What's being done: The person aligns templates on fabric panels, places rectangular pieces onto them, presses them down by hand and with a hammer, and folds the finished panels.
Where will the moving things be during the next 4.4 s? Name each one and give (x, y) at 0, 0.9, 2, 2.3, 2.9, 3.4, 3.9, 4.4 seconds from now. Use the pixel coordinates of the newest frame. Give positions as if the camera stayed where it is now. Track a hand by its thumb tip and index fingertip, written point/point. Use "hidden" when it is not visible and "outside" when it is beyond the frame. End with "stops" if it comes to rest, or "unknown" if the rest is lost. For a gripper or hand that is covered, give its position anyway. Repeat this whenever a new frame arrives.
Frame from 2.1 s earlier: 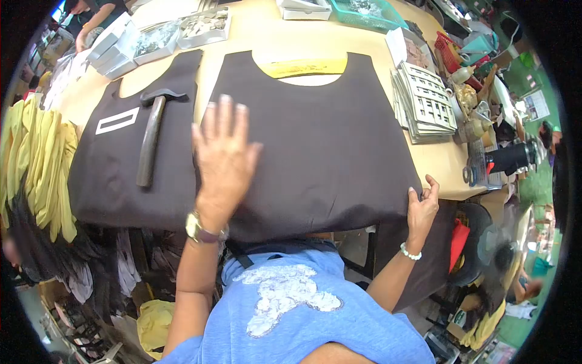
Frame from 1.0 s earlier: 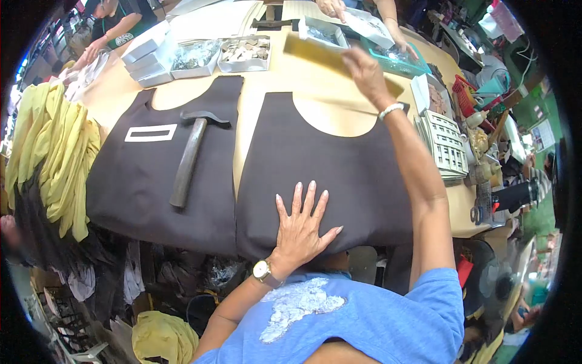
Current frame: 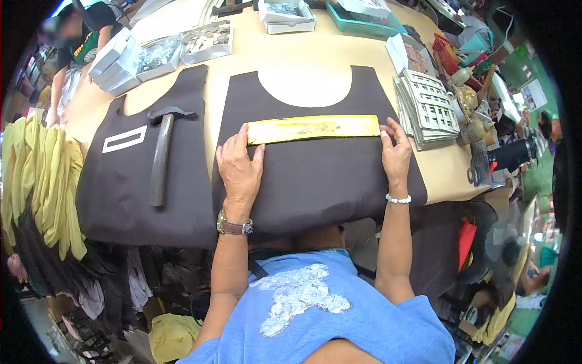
left hand: (258, 147)/(243, 126) (257, 149)/(249, 126) (257, 149)/(252, 131) (258, 150)/(253, 134) (258, 149)/(254, 134) (258, 149)/(254, 134) (257, 148)/(254, 132) (276, 134)/(279, 121)
right hand: (384, 134)/(388, 120) (381, 136)/(386, 117) (372, 138)/(373, 124) (372, 138)/(372, 125) (370, 138)/(372, 125) (370, 138)/(372, 125) (369, 138)/(372, 126) (355, 130)/(362, 121)

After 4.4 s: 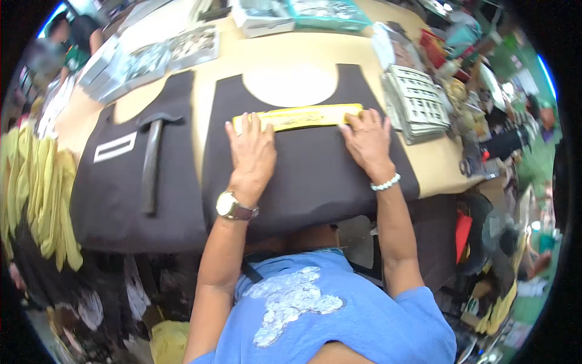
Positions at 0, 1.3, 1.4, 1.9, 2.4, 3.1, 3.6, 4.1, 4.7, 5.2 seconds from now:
white rectangular frame piece: hidden hidden hidden (410, 77) (405, 50) (304, 139) stops
left hand: (263, 135)/(266, 122) (271, 132)/(265, 135) (271, 132)/(266, 136) (270, 132)/(266, 134) (259, 125)/(266, 124) (260, 143)/(264, 124) (261, 142)/(262, 124) (261, 141)/(262, 122) (261, 140)/(263, 123) (267, 154)/(266, 147)
right hand: (342, 127)/(350, 118) (407, 94)/(405, 86) (408, 96)/(405, 90) (402, 82)/(403, 84) (444, 68)/(450, 58) (343, 133)/(343, 124) (342, 131)/(342, 124) (345, 133)/(353, 120) (345, 131)/(352, 122) (346, 139)/(340, 134)

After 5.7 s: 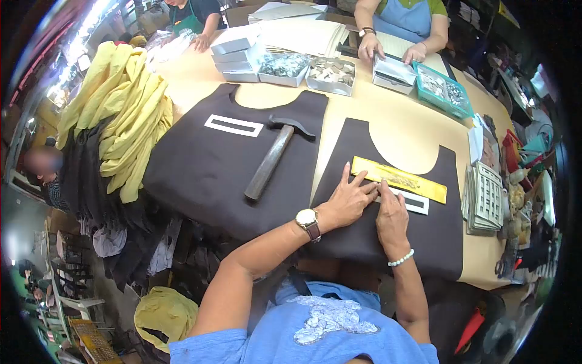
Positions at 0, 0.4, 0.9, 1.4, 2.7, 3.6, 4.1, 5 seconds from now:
yellow strip template: (401, 179) (407, 172) (400, 126) stops
dark brown fabric panel: (373, 223) (373, 223) (373, 223) (373, 223) (385, 237) (159, 189) (229, 163) (176, 215)
white rectangular frame piece: (402, 199) (397, 198) (403, 199) (402, 201) (378, 221) (62, 110) (226, 105) hidden
left hand: (361, 202)/(375, 191) (362, 202)/(375, 191) (359, 201)/(374, 191) (355, 205)/(360, 194) (329, 227)/(334, 210) unknown
right hand: (384, 202)/(384, 181) (433, 213)/(436, 195) (392, 219)/(395, 200) (442, 220)/(446, 208) (444, 230)/(447, 236) (250, 108)/(248, 12) (292, 123)/(298, 108) (250, 249)/(220, 212)

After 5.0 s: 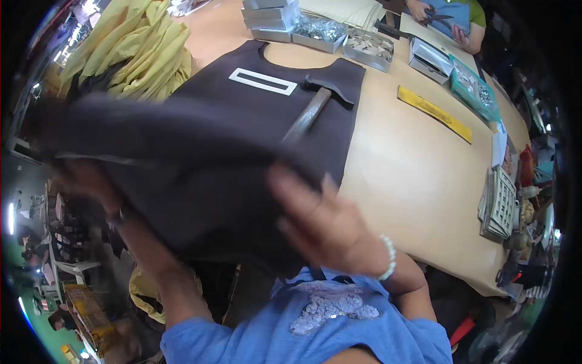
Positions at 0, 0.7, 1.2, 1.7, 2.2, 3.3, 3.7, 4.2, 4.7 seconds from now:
dark brown fabric panel: (191, 173) (270, 124) (270, 125) (282, 136) (272, 141) (268, 146) (272, 138) (271, 129) (271, 129)
white rectangular frame piece: hidden (268, 72) (262, 78) (250, 75) stops
hammer: (308, 116) hidden hidden hidden hidden (319, 89) (351, 101) (293, 125) (317, 129)
left hand: (67, 144)/(56, 139) (231, 69)/(222, 62) (224, 69)/(215, 60) (298, 80)/(281, 65) (297, 80)/(281, 64) (291, 85)/(287, 69) (299, 81)/(287, 57) (296, 79)/(282, 58) (287, 77)/(279, 63)
right hand: (290, 221)/(270, 169) (332, 122)/(348, 97) (331, 126)/(346, 101) (360, 117)/(360, 114) (349, 118)/(351, 116) (312, 121)/(301, 104) (354, 80)/(348, 71) (294, 122)/(292, 117) (439, 222)/(456, 206)

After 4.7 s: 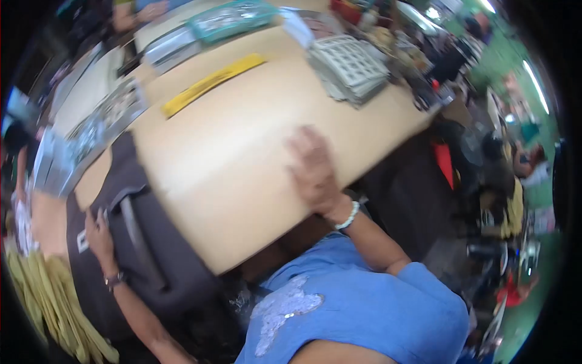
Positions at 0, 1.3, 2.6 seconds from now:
dark brown fabric panel: hidden (372, 97) (276, 175)
left hand: (99, 212)/(88, 207) (347, 224)/(272, 154) (304, 215)/(274, 191)
right hand: (294, 167)/(290, 139) (390, 94)/(376, 71) (280, 108)/(288, 84)

